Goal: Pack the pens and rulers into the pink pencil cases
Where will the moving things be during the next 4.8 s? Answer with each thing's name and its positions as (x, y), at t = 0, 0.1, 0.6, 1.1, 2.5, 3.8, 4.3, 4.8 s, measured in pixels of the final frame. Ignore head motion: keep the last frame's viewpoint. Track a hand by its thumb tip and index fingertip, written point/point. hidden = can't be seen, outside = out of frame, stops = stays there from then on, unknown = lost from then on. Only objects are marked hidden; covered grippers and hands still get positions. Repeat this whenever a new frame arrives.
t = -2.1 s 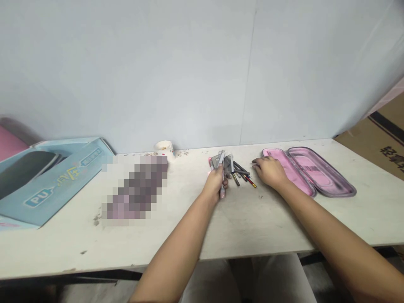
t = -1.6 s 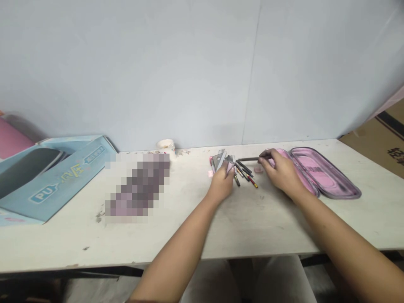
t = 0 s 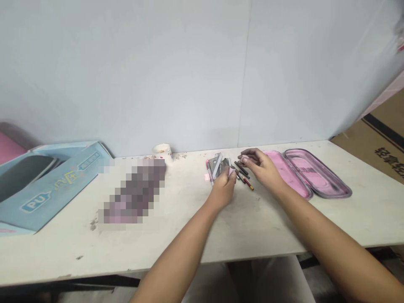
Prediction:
thick white marker: (232, 173) (232, 173) (235, 171) (220, 170) (221, 175) (247, 173) (247, 178) (244, 175)
black pen: (244, 157) (242, 160) (243, 166) (234, 166) (242, 167) stops
left hand: (235, 172)/(237, 175) (236, 174)/(238, 175) (238, 176)/(241, 170) (218, 163)/(223, 169) (214, 158)/(218, 165) (253, 168)/(253, 181) (247, 168)/(251, 183) (241, 162)/(243, 173)
right hand: (245, 159)/(243, 155) (241, 162)/(239, 158) (239, 170)/(238, 169) (240, 171)/(228, 168) (241, 173)/(233, 180) (256, 170)/(251, 165) (253, 173)/(247, 166) (256, 174)/(244, 165)

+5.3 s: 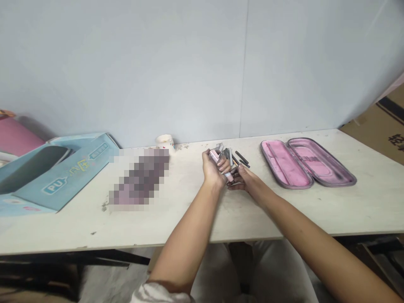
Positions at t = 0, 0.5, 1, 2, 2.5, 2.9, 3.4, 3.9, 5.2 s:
thick white marker: (222, 166) (249, 153) (306, 168) (325, 167) stops
black pen: (242, 158) (242, 158) (242, 158) (240, 154) (288, 152) (327, 164) (321, 170) stops
left hand: (212, 149)/(219, 154) (240, 137)/(250, 143) (319, 177)/(309, 165) (232, 170)/(237, 167) (289, 151)/(292, 159) (324, 174)/(316, 171) (253, 162)/(252, 161) (202, 163)/(206, 161) (218, 147)/(216, 146)
right hand: (238, 163)/(232, 173) (259, 164)/(259, 164) (335, 162)/(337, 162) (244, 155)/(247, 156) (296, 161)/(296, 159) (330, 166)/(333, 166) (267, 161)/(268, 160) (208, 175)/(214, 170) (237, 154)/(235, 164)

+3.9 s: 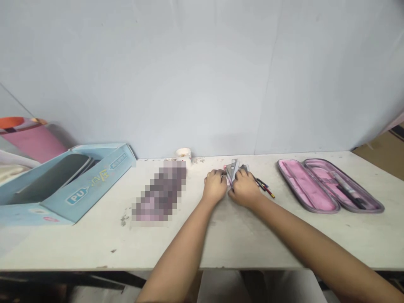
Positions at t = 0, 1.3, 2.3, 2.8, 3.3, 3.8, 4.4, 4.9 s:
slim lilac-pink pen: hidden (248, 168) (270, 174) (272, 167) (270, 170) (266, 174) (269, 176) (270, 172)
left hand: (224, 178)/(227, 175) (246, 163)/(242, 162) (250, 171)/(243, 174) (257, 176)/(250, 175) (257, 177)/(252, 176) (260, 185)/(263, 179) (255, 177)/(251, 173) (254, 184)/(256, 179)
right hand: (230, 190)/(234, 184) (263, 171)/(259, 180) (274, 176)/(274, 175) (272, 173)/(271, 169) (272, 175)/(267, 173) (262, 179)/(263, 170) (277, 179)/(273, 177) (287, 167)/(280, 166)

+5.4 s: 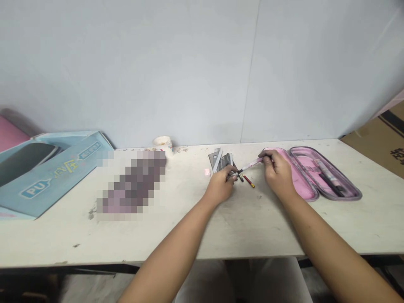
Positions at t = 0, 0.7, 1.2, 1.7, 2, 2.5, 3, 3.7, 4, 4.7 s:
slim lilac-pink pen: (250, 165) (244, 171) (243, 170) (244, 170) (243, 171) (249, 156) (263, 170) (271, 164) (264, 167) (333, 156)
slim white pen: (231, 161) (231, 161) (231, 161) (231, 161) (231, 161) (231, 161) (240, 165) (256, 181) (256, 176) (324, 175)
left hand: (234, 178)/(238, 173) (233, 176)/(236, 171) (231, 176)/(235, 168) (231, 176)/(235, 167) (233, 176)/(235, 167) (233, 167)/(231, 157) (241, 173)/(239, 175) (256, 186)/(252, 193) (261, 178)/(257, 188) (331, 179)/(325, 178)
right hand: (266, 159)/(259, 158) (254, 163)/(254, 170) (253, 166)/(252, 170) (252, 167)/(251, 170) (250, 168)/(252, 173) (265, 155)/(264, 173) (273, 152)/(259, 166) (284, 145)/(273, 158) (266, 149)/(262, 155) (333, 159)/(335, 164)

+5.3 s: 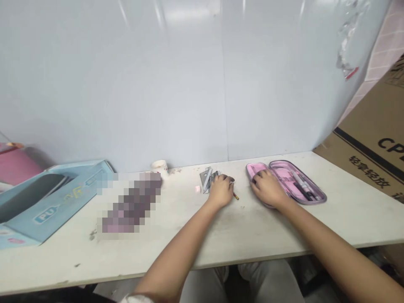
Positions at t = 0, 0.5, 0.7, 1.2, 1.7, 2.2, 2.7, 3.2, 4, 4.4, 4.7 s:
small pink pencil sharpener: (198, 189) (198, 189) (198, 189) (198, 189) (198, 189) (198, 189) (198, 189) (201, 185) (204, 185) (210, 186) (214, 190)
red pencil with yellow end: (236, 196) (226, 193) (227, 191) (234, 193) (234, 193) (228, 191) (221, 189) (214, 186) (226, 183) (225, 184) (222, 188)
left hand: (233, 184)/(234, 182) (213, 195)/(215, 189) (215, 191)/(216, 187) (226, 178)/(224, 177) (291, 191)/(287, 189) (240, 185)/(242, 185) (187, 187)/(193, 184) (207, 185)/(208, 183) (201, 183)/(203, 189) (209, 183)/(209, 191) (212, 183)/(213, 192)
right hand: (252, 182)/(255, 182) (225, 194)/(231, 190) (227, 193)/(233, 189) (235, 180)/(235, 181) (291, 179)/(294, 180) (248, 183)/(250, 182) (223, 187)/(226, 185) (212, 189)/(213, 188) (226, 186)/(223, 185) (226, 186)/(223, 185) (223, 189)/(220, 189)

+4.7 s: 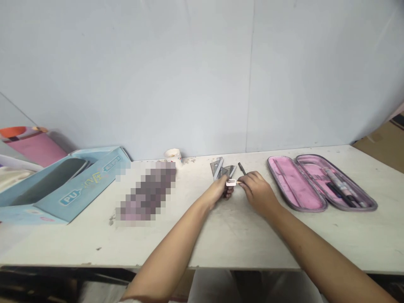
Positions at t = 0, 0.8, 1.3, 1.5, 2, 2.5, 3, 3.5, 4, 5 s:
small pink pencil sharpener: (231, 183) (233, 180) (233, 181) (228, 180) (230, 180) (228, 178) (228, 178) (230, 178) (240, 175) (173, 163)
red pencil with yellow end: (242, 182) (242, 183) (242, 185) (236, 181) (238, 182) (240, 178) (241, 182) (255, 188) (255, 188) hidden
left hand: (230, 175)/(230, 186) (237, 182)/(237, 183) (236, 182)/(236, 182) (232, 178)/(232, 179) (234, 182)/(234, 182) (230, 177)/(234, 174) (231, 177)/(234, 174) (235, 177)/(236, 175) (246, 177)/(245, 175) (171, 160)/(169, 157)
right hand: (243, 183)/(238, 182) (240, 182)/(243, 191) (238, 180)/(242, 191) (238, 183)/(239, 187) (236, 183)/(240, 191) (243, 178)/(241, 182) (244, 179)/(240, 168) (262, 171)/(260, 167) (306, 171)/(308, 167) (184, 168)/(182, 167)

